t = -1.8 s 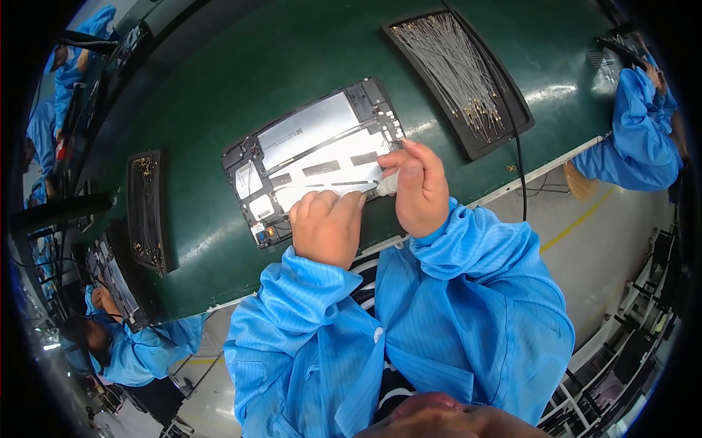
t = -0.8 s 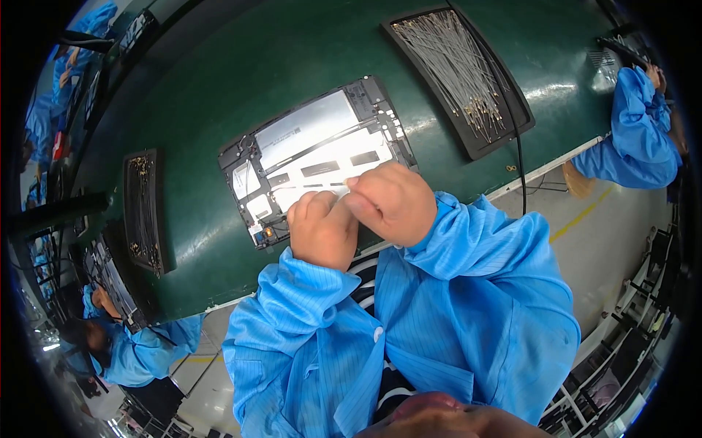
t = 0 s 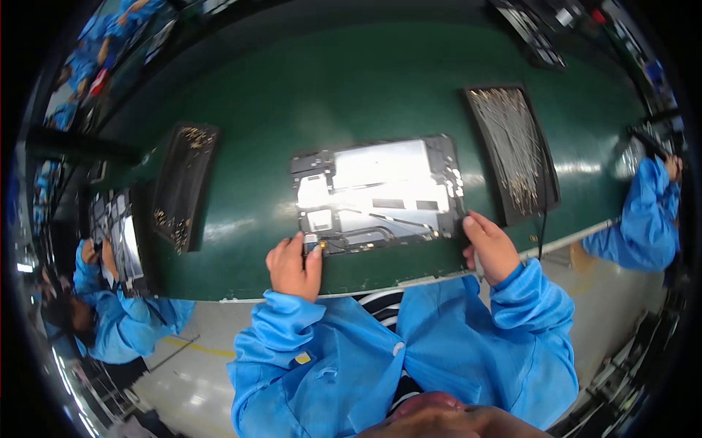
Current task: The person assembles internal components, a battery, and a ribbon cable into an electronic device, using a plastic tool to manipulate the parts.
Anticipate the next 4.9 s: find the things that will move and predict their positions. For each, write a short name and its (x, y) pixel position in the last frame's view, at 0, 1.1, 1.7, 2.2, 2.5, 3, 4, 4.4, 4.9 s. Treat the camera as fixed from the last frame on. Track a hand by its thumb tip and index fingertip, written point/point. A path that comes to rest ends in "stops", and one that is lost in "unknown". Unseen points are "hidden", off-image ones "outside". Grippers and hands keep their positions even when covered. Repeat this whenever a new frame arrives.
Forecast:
open tablet chassis: (376, 195) (151, 63) stops
white plastic tool: (477, 258) (389, 199) (376, 266) (381, 265) (384, 264) stops
left hand: (314, 251)/(298, 235) (291, 210)/(286, 208) (285, 268)/(273, 262) (247, 279)/(239, 295) stops
right hand: (469, 220)/(466, 215) (362, 171)/(366, 159) (352, 247)/(349, 237) (357, 241)/(351, 237) (360, 239)/(353, 239) stops

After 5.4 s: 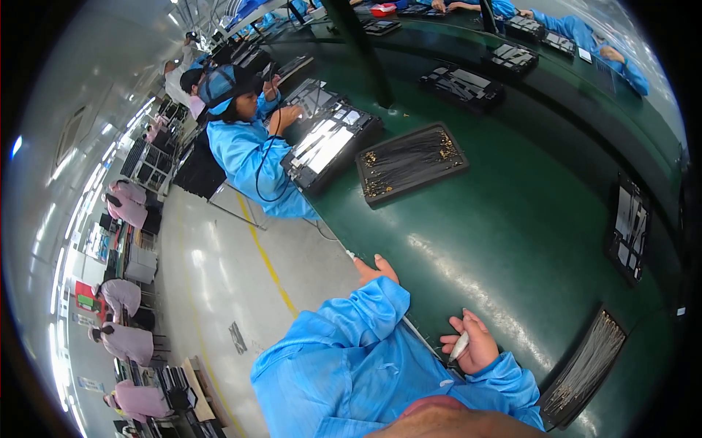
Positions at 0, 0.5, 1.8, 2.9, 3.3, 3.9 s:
open tablet chassis: (630, 228) (630, 228) (599, 192) (515, 302) (517, 300) (524, 301)
white plastic tool: (460, 345) (466, 340) (557, 250) (434, 360) (426, 350) hidden
left hand: (376, 255)/(354, 259) (383, 255)/(359, 257) (383, 246)/(365, 233) (479, 262)/(480, 265) (484, 269)/(485, 265) (419, 183)/(413, 174)
right hand: (468, 317)/(462, 311) (476, 313)/(469, 309) (583, 227)/(569, 231) (422, 327)/(412, 339) (415, 318)/(407, 339) (427, 328)/(428, 327)

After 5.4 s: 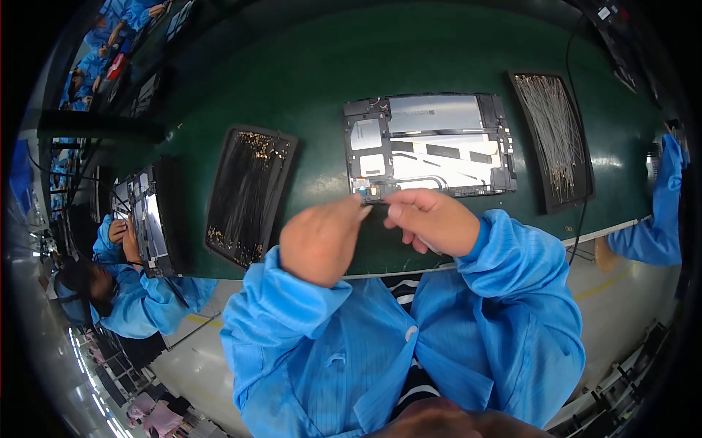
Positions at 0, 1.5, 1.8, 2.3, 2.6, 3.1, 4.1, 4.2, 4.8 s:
white plastic tool: (426, 241) (434, 186) (428, 187) (433, 180) (435, 177) (439, 171) hidden hidden hidden
thin black cable: (371, 204) (391, 188) (389, 188) (343, 208) (339, 212) (340, 198) (359, 192) (356, 191) hidden
left hand: (351, 214)/(351, 197) (395, 205)/(400, 195) (395, 205)/(399, 195) (392, 208)/(397, 196) (392, 203)/(391, 192) (322, 191)/(328, 192) (360, 201)/(378, 208) (356, 199)/(377, 207) (345, 194)/(376, 205)
right hand: (394, 207)/(383, 205) (446, 169)/(442, 154) (437, 175)/(435, 161) (400, 190)/(402, 183) (393, 195)/(399, 187) (456, 137)/(445, 133) (423, 147)/(420, 144) (475, 129)/(472, 127) (567, 178)/(566, 178)

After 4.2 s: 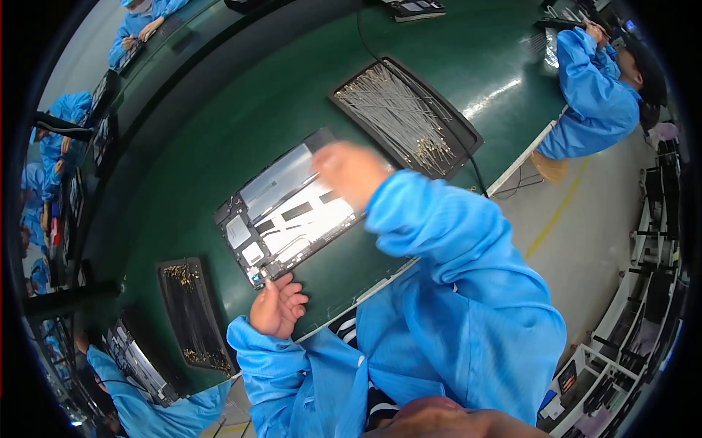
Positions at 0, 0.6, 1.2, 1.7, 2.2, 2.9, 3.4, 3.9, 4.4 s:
white plastic tool: hidden hidden (459, 169) (378, 270) (382, 228) (353, 215) (355, 213) hidden hidden
thin gray cable: hidden hidden (429, 145) (306, 296) (305, 236) (303, 234) (303, 232) (306, 232) hidden
left hand: (267, 280)/(289, 276) (258, 280)/(287, 276) (257, 280)/(286, 275) (349, 302)/(341, 281) (331, 244)/(327, 237) (330, 241)/(326, 232) (331, 240)/(326, 230) (332, 241)/(328, 231) (295, 236)/(293, 230)
right hand: (319, 172)/(321, 168) (445, 144)/(447, 144) (445, 160)/(446, 163) (359, 292)/(364, 285) (353, 201)/(352, 199) (362, 197)/(357, 182) (362, 198)/(358, 184) (347, 210)/(343, 200) (363, 163)/(356, 159)

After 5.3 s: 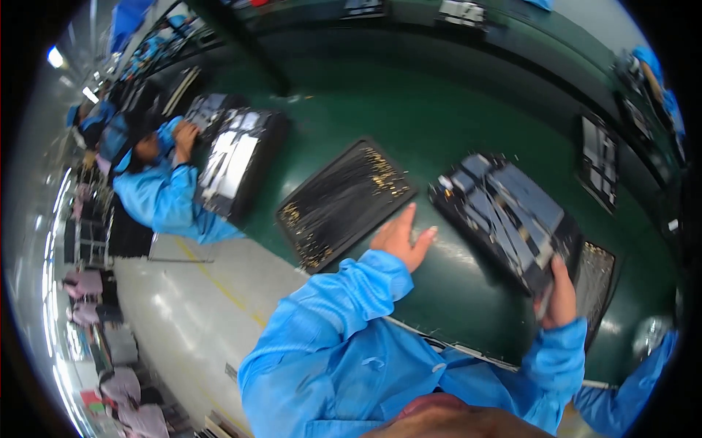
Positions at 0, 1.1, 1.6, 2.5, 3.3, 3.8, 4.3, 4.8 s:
open tablet chassis: (507, 222) (475, 104) stops
open tablet chassis: (599, 161) (589, 140) (542, 169) (505, 264) stops
white plastic tool: (544, 302) (574, 183) (517, 228) (446, 349) (462, 349) (474, 349) (496, 297) (493, 296)
thin black cable: hidden hidden hidden hidden (470, 264) (495, 319) (499, 285) (499, 285)
left hand: (430, 234)/(410, 207) (440, 240)/(424, 225) (442, 239)/(427, 224) (393, 183)/(383, 174) (426, 249)/(426, 241) (449, 313)/(455, 308) (460, 291)/(464, 286) (458, 291)/(463, 286)
right hand: (557, 254)/(540, 258) (597, 165)/(583, 172) (534, 191)/(519, 197) (431, 324)/(423, 327) (453, 285)/(442, 281) (467, 315)/(456, 319) (513, 294)/(512, 277) (504, 296)/(507, 282)

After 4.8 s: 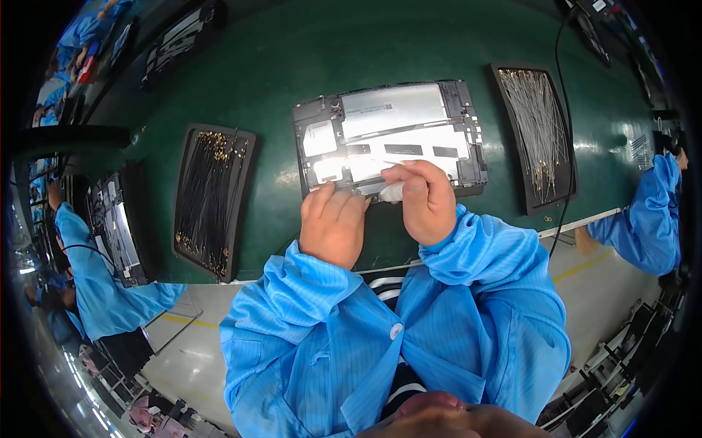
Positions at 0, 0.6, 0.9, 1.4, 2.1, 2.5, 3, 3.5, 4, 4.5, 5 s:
white plastic tool: (393, 192) (390, 180) (389, 177) (392, 178) hidden hidden hidden hidden (449, 263) (475, 199) (462, 182)
thin black cable: (353, 188) (312, 228) (308, 206) (347, 215) (345, 133) stops
thin gray cable: hidden hidden hidden hidden hidden hidden (583, 136) (430, 210) (340, 237) (377, 189) (384, 195)
left hand: (361, 206)/(360, 198) (343, 221)/(342, 218) (292, 203)/(299, 204) (358, 226)/(363, 221) (324, 207)/(349, 210) (324, 203)/(350, 208) (374, 234)/(373, 226) (388, 244)/(377, 210) (406, 235)/(410, 223) (417, 193)/(418, 188) (419, 192)/(421, 184)
right hand: (406, 183)/(400, 165) (378, 170)/(377, 158) (401, 146)/(390, 136) (398, 140)/(389, 125) (455, 108)/(448, 110) (543, 160)/(545, 164) (597, 158)/(590, 155) (474, 226)/(468, 227) (424, 222)/(420, 238) (490, 157)/(481, 145) (482, 170)/(473, 158)

